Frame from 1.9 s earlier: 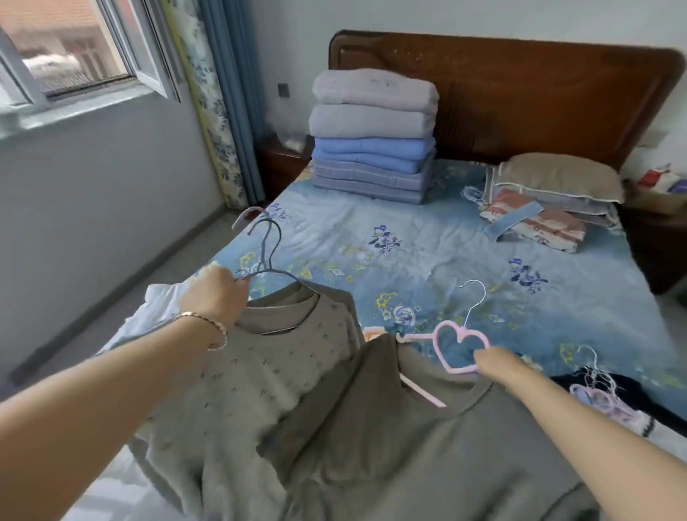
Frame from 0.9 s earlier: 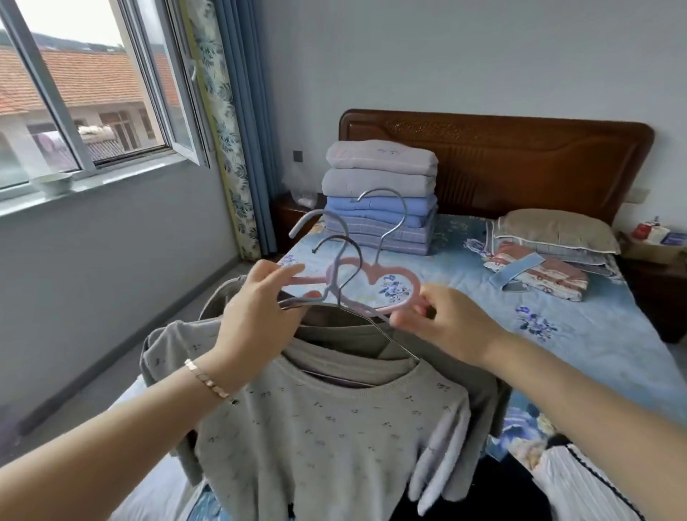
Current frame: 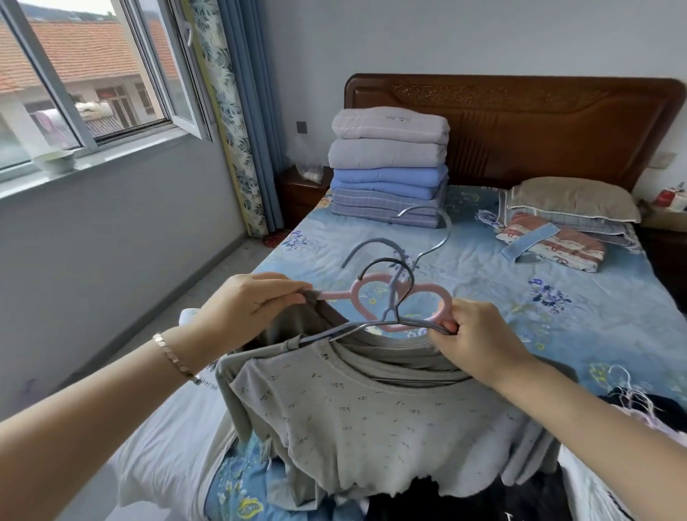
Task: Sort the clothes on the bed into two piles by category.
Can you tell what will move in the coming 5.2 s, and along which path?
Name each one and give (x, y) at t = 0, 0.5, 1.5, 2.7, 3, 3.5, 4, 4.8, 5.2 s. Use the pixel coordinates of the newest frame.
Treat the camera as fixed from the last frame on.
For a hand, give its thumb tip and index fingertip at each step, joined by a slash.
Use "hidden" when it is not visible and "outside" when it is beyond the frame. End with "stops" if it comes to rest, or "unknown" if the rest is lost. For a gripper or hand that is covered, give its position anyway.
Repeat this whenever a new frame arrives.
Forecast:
gray patterned top bunch on hangers: (370, 430) (394, 423) (300, 456) (314, 399) stops
olive-gray T-shirt on pink heart hanger: (537, 392) (560, 343) outside (259, 366) stops
cream knit cardigan with black trim: (590, 489) (590, 489) (590, 489) (590, 489) (590, 489) (590, 489) (590, 489) outside outside
left hand: (308, 291)/(314, 286) (327, 315)/(308, 267) (223, 284)/(188, 293) (332, 363)/(334, 370) (403, 378)/(404, 388) (562, 450)/(567, 462) (544, 435)/(554, 444) outside outside
right hand: (430, 326)/(459, 330) (421, 279)/(426, 233) (306, 313)/(340, 329) (374, 390)/(375, 400) (456, 422)/(452, 430) outside (582, 405)/(592, 408) outside outside

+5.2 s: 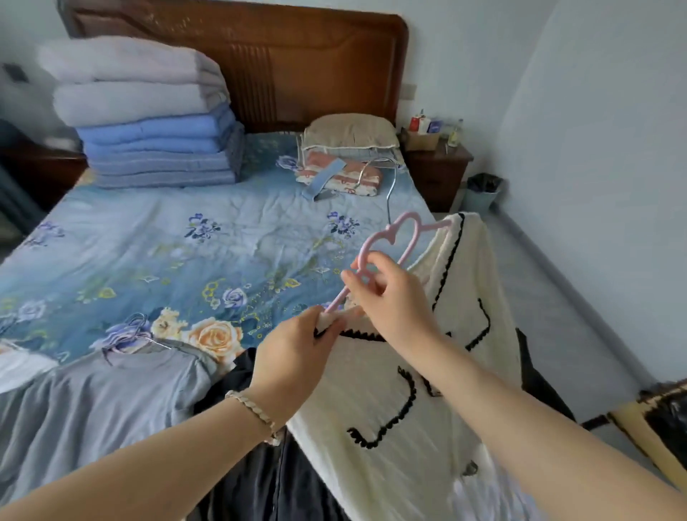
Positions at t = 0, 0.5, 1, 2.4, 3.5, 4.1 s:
cream knit cardigan with black trim: (413, 397) (180, 423) outside (265, 487) stops
white SUMMER T-shirt: (494, 494) (494, 494) (494, 494) (494, 494) (429, 350) hidden
left hand: (341, 314)/(325, 326) (64, 406)/(38, 430) outside (309, 358)/(314, 362) (330, 339)/(343, 341) (216, 418)/(202, 350)
right hand: (338, 270)/(350, 273) (248, 293)/(310, 309) (134, 494)/(254, 520) (371, 328)/(366, 324) (407, 312)/(403, 295) (223, 323)/(189, 303)

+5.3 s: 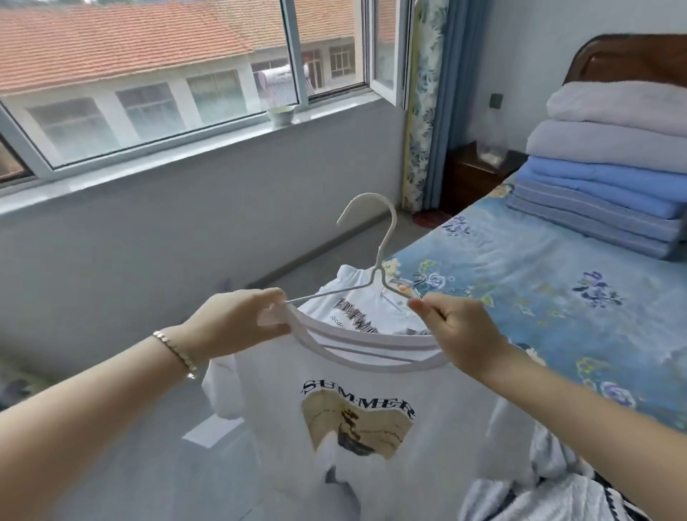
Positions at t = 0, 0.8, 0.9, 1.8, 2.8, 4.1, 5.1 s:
white SUMMER T-shirt: (354, 419) (355, 331) (360, 332) (371, 355) (352, 316) (359, 251) (198, 282)
white lettered T-shirt bunch on hangers: (354, 306) (354, 306) (354, 306) (356, 291) (272, 261) (297, 273) (281, 303)
left hand: (296, 313)/(284, 305) (354, 258)/(351, 263) (359, 261)/(360, 267) (382, 283)/(374, 275) (269, 180)/(252, 189) (267, 166)/(252, 183) (300, 200)/(279, 202)
right hand: (401, 297)/(438, 324) (396, 299)/(398, 292) (403, 296)/(404, 294) (406, 321)/(406, 318) (423, 252)/(423, 249) (320, 175)/(327, 175) (334, 235)/(333, 244)

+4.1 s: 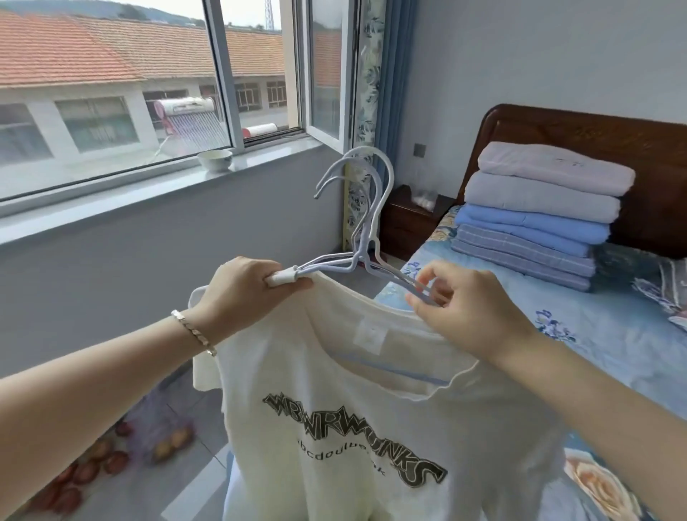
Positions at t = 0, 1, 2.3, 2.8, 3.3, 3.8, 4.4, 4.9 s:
white SUMMER T-shirt: (537, 440) (166, 452) hidden hidden hidden hidden hidden hidden
white lettered T-shirt bunch on hangers: (354, 430) (281, 433) (332, 409) stops
left hand: (309, 280)/(264, 294) (299, 288)/(268, 292) (459, 436)/(447, 435) outside outside outside outside outside
right hand: (404, 294)/(419, 296) (358, 335)/(357, 347) (507, 496)/(503, 506) outside outside outside outside outside

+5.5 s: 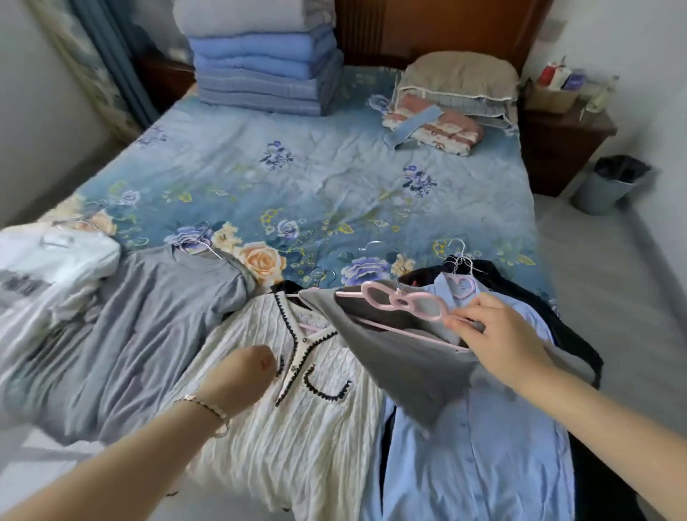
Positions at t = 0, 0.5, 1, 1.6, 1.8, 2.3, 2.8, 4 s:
gray T-shirt on pink bow hanger: (419, 365) (155, 381) (88, 364) (195, 364) (188, 362) (175, 324) stops
light blue button-up shirt: (483, 451) (483, 451) (483, 451) (483, 451) (483, 451) (483, 451) (483, 451) (467, 344)
left hand: (258, 358)/(259, 375) outside outside (110, 314)/(108, 317) (110, 319)/(109, 322) (92, 317)/(102, 327) (246, 334)/(252, 335) (380, 316)/(383, 316)
right hand: (436, 319)/(432, 321) (20, 312)/(39, 321) (45, 236)/(44, 242) (222, 263)/(230, 255) (215, 275)/(223, 264) (221, 306)/(226, 312) (395, 363)/(399, 370) (472, 294)/(481, 294)

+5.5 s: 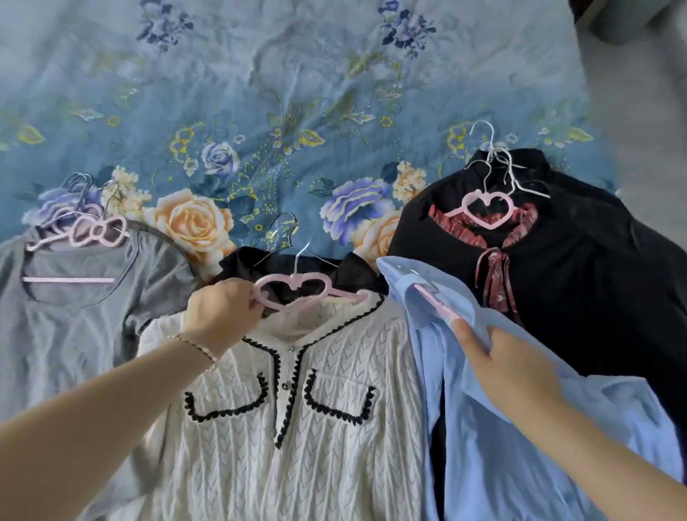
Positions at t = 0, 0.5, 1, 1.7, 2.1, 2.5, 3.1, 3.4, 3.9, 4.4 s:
cream knit cardigan with black trim: (284, 414) (331, 476) outside outside outside outside (299, 410) (303, 421) (316, 426) (321, 419)
light blue button-up shirt: (505, 440) outside hidden outside outside outside (300, 289) (312, 293) (343, 315) (397, 318)
left hand: (263, 288)/(249, 304) outside unknown
right hand: (467, 319)/(484, 357) outside unknown

